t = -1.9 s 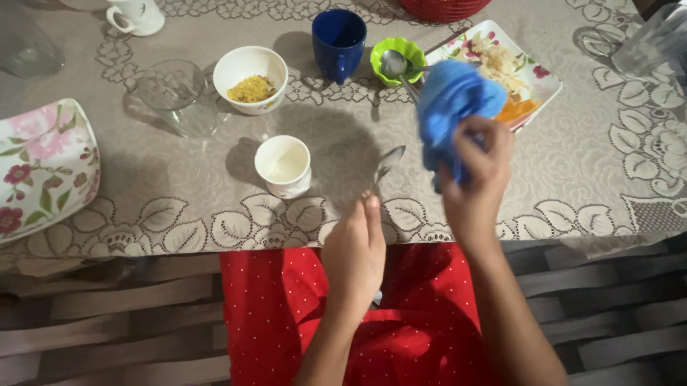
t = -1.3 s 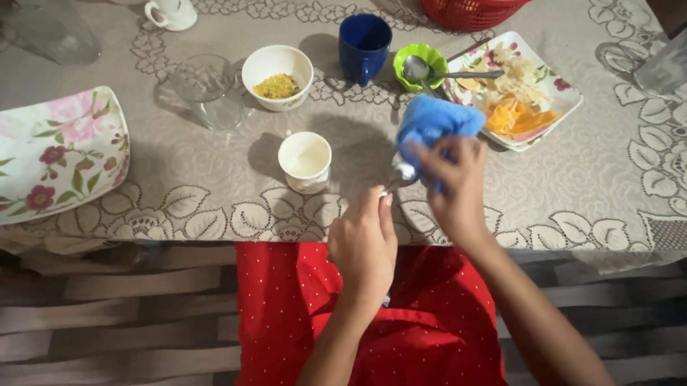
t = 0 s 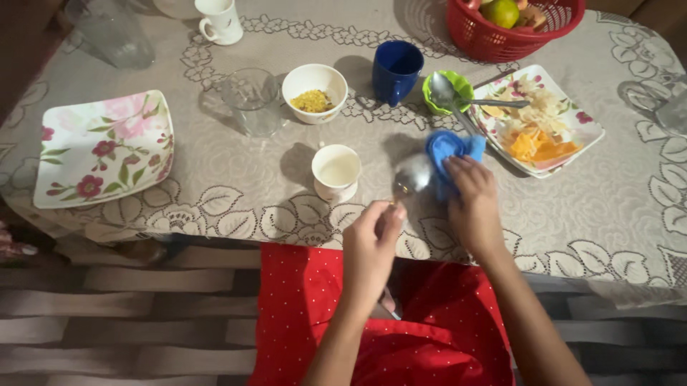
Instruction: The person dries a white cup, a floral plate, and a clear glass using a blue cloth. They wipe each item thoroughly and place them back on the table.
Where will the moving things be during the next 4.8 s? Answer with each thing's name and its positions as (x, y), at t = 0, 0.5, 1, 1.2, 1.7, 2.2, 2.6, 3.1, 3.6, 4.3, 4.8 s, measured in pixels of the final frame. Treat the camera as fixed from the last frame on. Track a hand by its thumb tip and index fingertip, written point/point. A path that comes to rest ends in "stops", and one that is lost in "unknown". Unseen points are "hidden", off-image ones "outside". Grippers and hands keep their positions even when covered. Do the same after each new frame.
metal spoon: (406, 191) (356, 198) (333, 199) (342, 197) (343, 163) (335, 144) (368, 225) (357, 236) (356, 226) (369, 208) (364, 210)
metal spoons: (466, 102) (466, 102) (466, 102) (446, 105) (402, 115) (352, 172) (370, 217) (358, 230) (361, 220) (374, 201) (380, 206)
left hand: (402, 212)/(399, 216) (365, 198)/(383, 195) (338, 205)/(354, 201) (347, 205)/(362, 201) (360, 168)/(355, 155) (347, 157)/(369, 163) (384, 190)/(398, 216) (353, 181)/(364, 180) (216, 143)/(237, 153) (342, 181)/(337, 167) (319, 147)/(349, 163)
right hand: (454, 193)/(447, 160) (394, 248)/(376, 246) (461, 113)/(477, 68) (473, 114)/(478, 102) (429, 173)/(428, 162) (372, 224)/(368, 199) (379, 167)/(375, 170) (385, 189)/(361, 175) (386, 265)/(382, 282) (388, 256)/(386, 274) (395, 262)/(390, 282)

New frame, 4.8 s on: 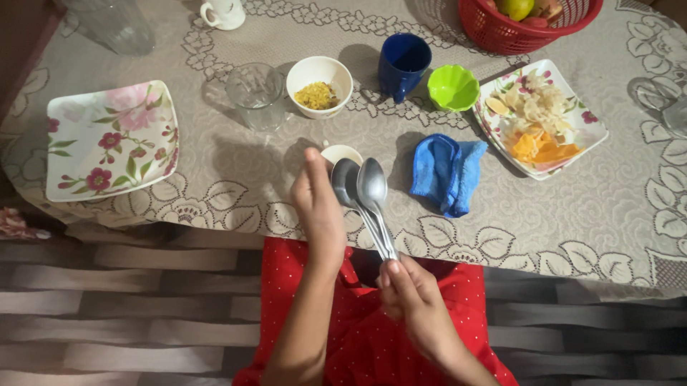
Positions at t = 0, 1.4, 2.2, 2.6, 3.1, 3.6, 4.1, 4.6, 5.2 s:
metal spoon: (363, 210) (367, 250) (400, 182) (368, 166) (365, 166) (231, 146) (190, 142) (182, 136) (151, 217)
metal spoons: (378, 210) (369, 247) (403, 179) (370, 162) (366, 156) (224, 140) (198, 129) (185, 133) (157, 213)
white cup: (340, 158) (340, 158) (340, 158) (340, 158) (329, 175) (190, 171) (187, 172) (193, 172) (199, 169)
left hand: (318, 153)/(348, 167) (298, 165)/(319, 203) (320, 183)/(330, 195) (326, 191)/(310, 183) (355, 183)/(320, 169) (234, 169)/(190, 167) (231, 177)/(176, 175) (229, 176)/(179, 174) (120, 187)/(117, 180)
right hand: (391, 265)/(386, 284) (434, 285)/(383, 267) (419, 173)/(393, 176) (389, 147)/(380, 158) (367, 208)/(364, 197) (295, 200)/(295, 176) (183, 147)/(200, 134) (174, 126)/(166, 130) (206, 222)/(179, 208)

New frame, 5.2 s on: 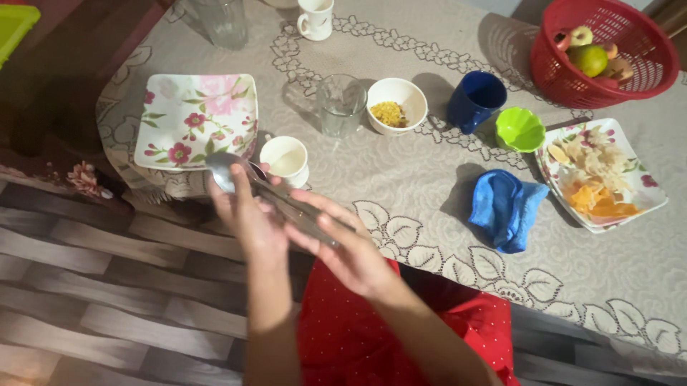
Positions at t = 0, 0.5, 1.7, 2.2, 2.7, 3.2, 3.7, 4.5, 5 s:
blue cloth: (506, 209) (506, 209) (512, 221) (587, 224) (397, 212) (445, 233) (378, 226) (389, 221) (446, 245)
metal spoon: (274, 198) (290, 186) (527, 153) stops
metal spoons: (277, 196) (306, 170) (524, 151) stops
empty square floral plate: (199, 121) (199, 121) (400, 225) (415, 226) (421, 236) (415, 240) (418, 239) (417, 238) (426, 250)
left hand: (239, 166)/(233, 159) (159, 129)/(212, 135) (331, 266)/(326, 249) (372, 256)/(362, 239) (376, 267)/(367, 244) (369, 266)/(357, 243) (371, 266)/(359, 244) (358, 258)/(362, 247) (368, 260)/(364, 243)
right hand: (320, 213)/(296, 196) (320, 212)/(303, 221) (540, 222)/(569, 219) (607, 248)/(619, 234) (373, 252)/(395, 197) (422, 253)/(444, 221) (371, 255)/(378, 221) (369, 239)/(380, 206) (427, 272)/(445, 228)

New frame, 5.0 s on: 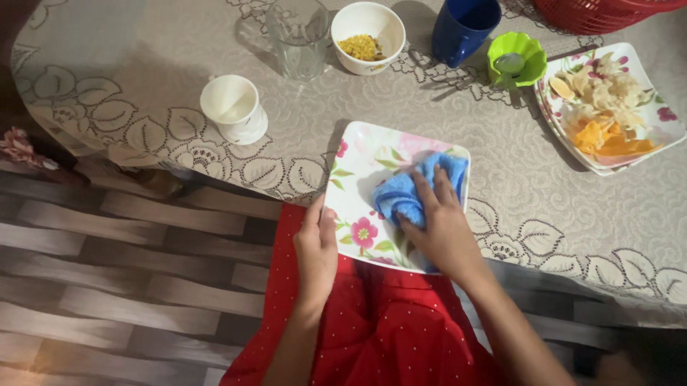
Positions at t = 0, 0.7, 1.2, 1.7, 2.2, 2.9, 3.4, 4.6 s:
blue cloth: (419, 191) (371, 202) (362, 166) (408, 194) (338, 175) (359, 230) (387, 188) (370, 224)
empty square floral plate: (395, 197) (393, 187) (400, 191) (396, 194) (394, 182) (404, 198) (407, 212) (410, 217)
left hand: (329, 212)/(326, 194) (328, 215)/(323, 187) (339, 212)/(326, 185) (334, 217)/(322, 188) (337, 213)/(321, 183) (323, 211)/(342, 191) stops
right hand: (396, 220)/(414, 170) (370, 237)/(359, 185) (347, 193)/(349, 148) (392, 214)/(402, 170) (327, 191)/(327, 149) (366, 263)/(348, 214) (374, 202)/(387, 167) (368, 255)/(353, 210)

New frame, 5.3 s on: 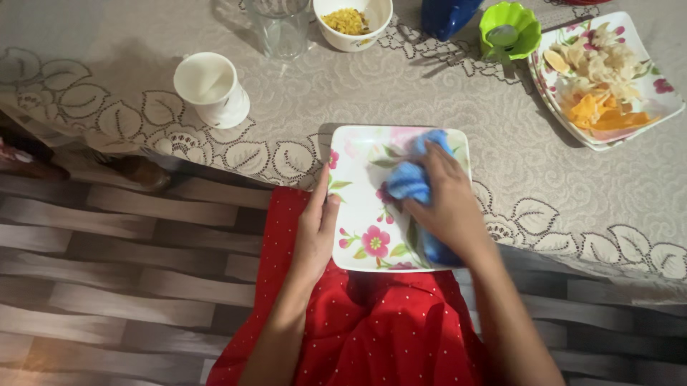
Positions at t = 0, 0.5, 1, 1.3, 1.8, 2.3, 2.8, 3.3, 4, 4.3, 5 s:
blue cloth: (421, 184) (366, 216) (427, 195) (365, 213) (425, 196) (389, 204) (423, 185) (419, 181) (382, 190) (422, 198) (407, 196)
left hand: (337, 200)/(325, 169) (334, 203)/(327, 167) (352, 207)/(341, 173) (329, 191)/(334, 168) (349, 200)/(341, 166) (339, 196)/(338, 170) (325, 285)/(317, 269) (229, 198)/(228, 202) (340, 182)/(354, 188) (340, 193)/(346, 195) (340, 193)/(346, 188)
right hand: (405, 202)/(417, 155) (359, 243)/(351, 187) (416, 214)/(420, 160) (361, 240)/(353, 177) (418, 214)/(434, 152) (381, 224)/(388, 166) (410, 199)/(423, 148) (409, 197)/(422, 148) (374, 213)/(377, 158) (403, 211)/(434, 159) (392, 213)/(429, 160)

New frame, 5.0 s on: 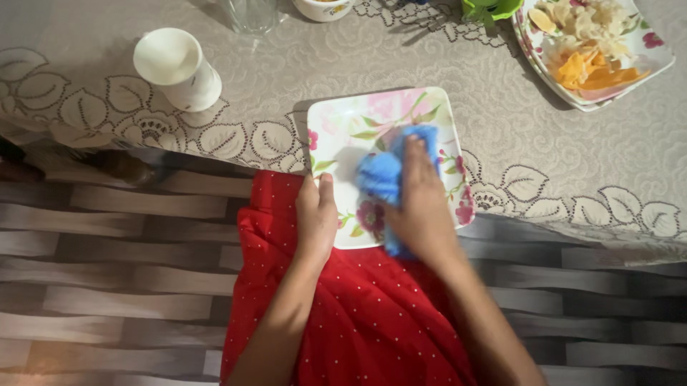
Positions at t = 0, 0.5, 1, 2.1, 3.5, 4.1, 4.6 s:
blue cloth: (395, 177) (357, 173) (395, 145) (359, 189) (424, 180) (362, 192) (406, 143)
empty square floral plate: (389, 167) (392, 174) (392, 172) (394, 176) (399, 182) (397, 177) (390, 171)
left hand: (326, 179)/(333, 174) (330, 184)/(334, 165) (332, 178)/(339, 171) (324, 178)/(338, 169) (340, 188)/(341, 179) (325, 178)/(342, 173) (328, 179)/(340, 171)
right hand: (380, 195)/(415, 138) (347, 201)/(367, 142) (373, 165)/(402, 113) (363, 221)/(359, 165) (416, 200)/(429, 144) (367, 220)/(377, 172) (417, 166)/(409, 112)

